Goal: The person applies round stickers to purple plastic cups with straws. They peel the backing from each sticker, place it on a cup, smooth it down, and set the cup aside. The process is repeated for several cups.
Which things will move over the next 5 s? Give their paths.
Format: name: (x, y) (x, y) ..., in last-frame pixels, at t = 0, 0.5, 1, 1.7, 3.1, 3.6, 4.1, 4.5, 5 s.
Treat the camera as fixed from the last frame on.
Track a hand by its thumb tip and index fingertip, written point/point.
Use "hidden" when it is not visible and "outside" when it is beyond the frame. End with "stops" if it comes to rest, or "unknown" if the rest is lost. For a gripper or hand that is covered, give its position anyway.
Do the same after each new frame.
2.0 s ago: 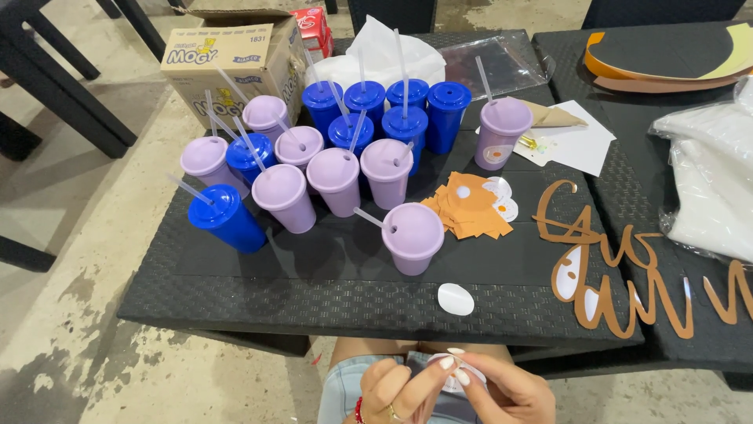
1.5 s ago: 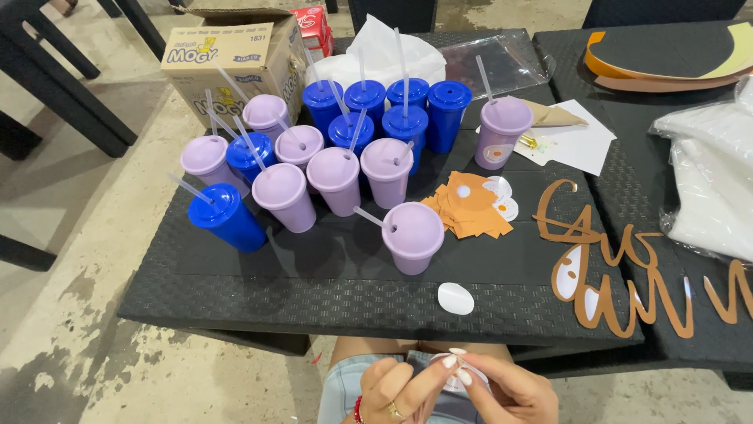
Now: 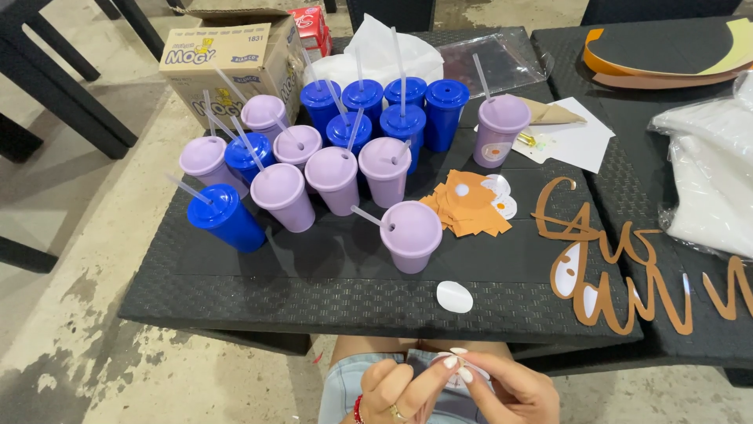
round white sticker with orange dot: (456, 375) (457, 375) (456, 377) (455, 374) (456, 373) (459, 383) (468, 397) (472, 403) (463, 359)
left hand: (447, 358)/(449, 360) (448, 358)/(450, 358) (446, 359)/(447, 363) (448, 359)/(449, 362) (451, 362)/(450, 361) (439, 369)/(446, 392) (450, 375)/(468, 376) (461, 391)/(467, 379) (425, 368)/(444, 367)
right hand: (461, 372)/(456, 356) (461, 373)/(458, 354) (460, 374)/(454, 358) (461, 373)/(454, 356) (464, 373)/(458, 358) (477, 375)/(460, 365) (469, 374)/(463, 383) (474, 379)/(471, 387) (492, 321)/(485, 332)

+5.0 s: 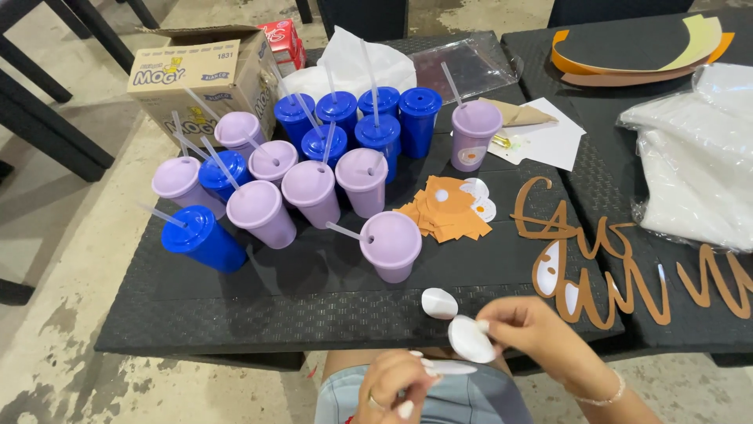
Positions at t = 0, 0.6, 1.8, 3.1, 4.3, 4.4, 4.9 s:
purple cup with straw: (391, 245) (391, 245) (383, 250) (380, 252) (397, 278) (398, 277) (387, 278)
round white sticker with orange dot: (448, 367) (438, 332) (400, 284) (389, 278) (413, 304) (413, 305) (395, 313)
white round backing paper: (471, 339) (475, 288) stops
left hand: (411, 380)/(430, 376) (416, 323)/(384, 308) (379, 269)/(370, 231) (380, 273)/(366, 229) (411, 336)/(362, 257) (410, 339)/(365, 257) (378, 306)/(365, 252)
right hand: (477, 325)/(471, 337) (459, 332)/(459, 332) (411, 280)/(415, 286) (396, 271)/(404, 273) (384, 311)/(410, 250) (385, 311)/(413, 247) (379, 340)/(403, 247)

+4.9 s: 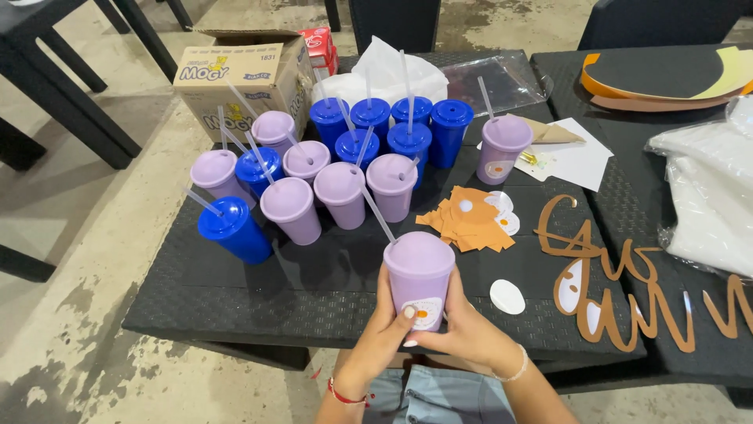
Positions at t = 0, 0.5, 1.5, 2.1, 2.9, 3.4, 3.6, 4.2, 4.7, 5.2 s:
purple cup with straw: (419, 278) (570, 180) (548, 160) stops
purple cup with straw: (392, 186) (392, 186) (403, 246) (404, 254) (404, 252) stops
round white sticker with orange dot: (421, 313) (537, 201) (533, 178) stops
round white sticker with orange dot: hidden hidden hidden hidden (497, 201) (484, 200) (491, 194) (458, 312) (452, 362) (457, 375)
left hand: (411, 303)/(395, 252) (411, 279)/(387, 237) (386, 268)/(405, 205) (414, 290)/(373, 230) (411, 289)/(379, 235) (410, 289)/(381, 236) (409, 290)/(382, 239) (444, 323)/(443, 302) (436, 336)/(426, 335) (446, 350)/(441, 358)
right hand: (406, 337)/(432, 250) (538, 211)/(598, 157) (453, 277)/(468, 225) (500, 291)/(510, 269) (504, 209)/(502, 193) (494, 202)/(491, 199) (508, 188)/(499, 186) (473, 302)/(471, 307) (458, 355)/(451, 348) (460, 367)/(454, 358)

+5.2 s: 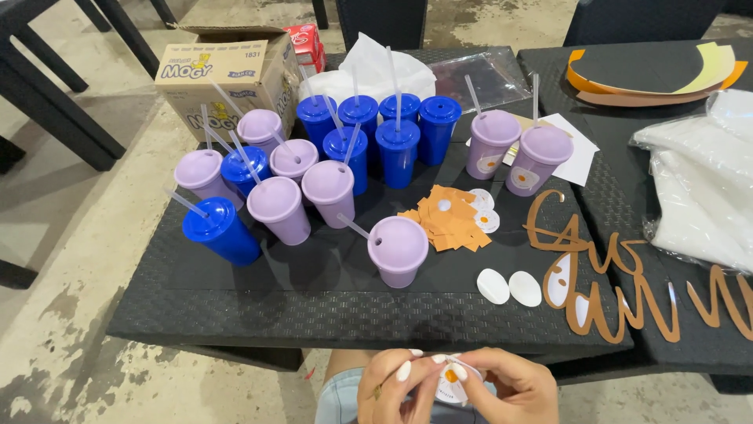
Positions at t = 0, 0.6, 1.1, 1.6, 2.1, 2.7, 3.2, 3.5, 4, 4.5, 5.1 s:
round white sticker with orange dot: (453, 379) (455, 383) (457, 384) (455, 388) (457, 390) (457, 393) (457, 388) (457, 388) (464, 413) (457, 374) (449, 334)
white round backing paper: hidden hidden hidden hidden hidden hidden hidden hidden hidden (473, 375) (469, 314)
left hand: (441, 355)/(437, 363) (440, 355)/(412, 354) (445, 360)/(441, 365) (443, 367)/(441, 368) (445, 372)/(440, 374) (443, 371)/(442, 372) (442, 369)/(413, 372) (433, 366)/(408, 373) (448, 392)/(462, 384) (456, 383)/(459, 388) (421, 326)/(382, 280)
right hand: (455, 370)/(450, 361) (462, 375)/(454, 365) (461, 376)/(456, 365) (461, 380)/(457, 366) (460, 383)/(459, 372) (463, 385)/(461, 372) (465, 380)/(456, 374) (469, 380)/(459, 380) (465, 387)/(464, 392) (472, 359)/(475, 371) (474, 339)/(475, 329)

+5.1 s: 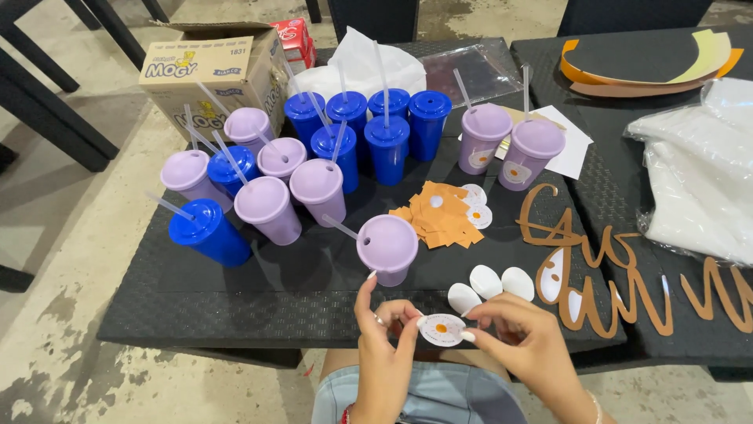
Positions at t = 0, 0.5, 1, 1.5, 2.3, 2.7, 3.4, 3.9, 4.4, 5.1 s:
purple cup with straw: (387, 249) (387, 249) (385, 249) (386, 248) (389, 250) (390, 250) (395, 256) (435, 250) (645, 128) (617, 144)
round white sticker with orange dot: (441, 330) (421, 310) (395, 283) (394, 273) (400, 272) (403, 270) (403, 282) (435, 280) (622, 148) (601, 163)
left hand: (412, 322)/(373, 276) (386, 277)/(354, 220) (385, 249)/(377, 215) (385, 247)/(380, 214) (389, 249)/(383, 219) (393, 254)/(382, 223) (391, 260)/(386, 226) (430, 282)/(409, 216) (422, 289)/(408, 253) (379, 280)/(382, 275)
right hand: (466, 334)/(467, 324) (436, 306)/(439, 309) (405, 271)/(411, 275) (402, 261)/(409, 262) (386, 266)/(409, 221) (376, 278)/(408, 220) (387, 296)/(421, 228) (416, 288)/(442, 225) (600, 147)/(665, 127) (361, 217)/(380, 169)

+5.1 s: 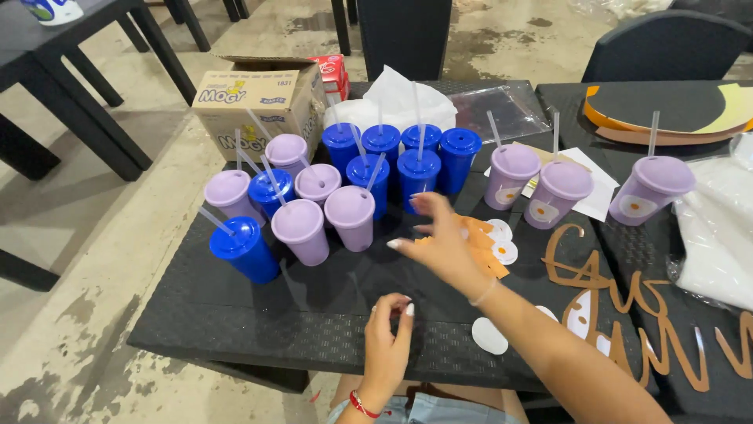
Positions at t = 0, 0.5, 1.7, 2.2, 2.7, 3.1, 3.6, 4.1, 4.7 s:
purple cup with straw: (351, 217) (356, 247) (421, 278) (424, 284) stops
round white sticker with orange dot: (504, 252) (504, 252) (522, 246) (451, 394) (452, 404) (458, 415) (460, 423) stops
left hand: (407, 307)/(410, 303) (361, 311)/(350, 298) (448, 305)/(377, 261) (447, 374)/(436, 372) (441, 390)/(408, 384) (446, 395)/(392, 386) (445, 399)/(384, 392) (443, 400)/(401, 392) (447, 408)/(380, 387)
right hand: (393, 244)/(414, 200) (354, 278)/(352, 223) (535, 234)/(529, 234) (458, 379)/(455, 372) (455, 389)/(447, 384) (459, 401)/(452, 391) (461, 408)/(454, 400) (462, 406)/(457, 393) (465, 419)/(462, 408)

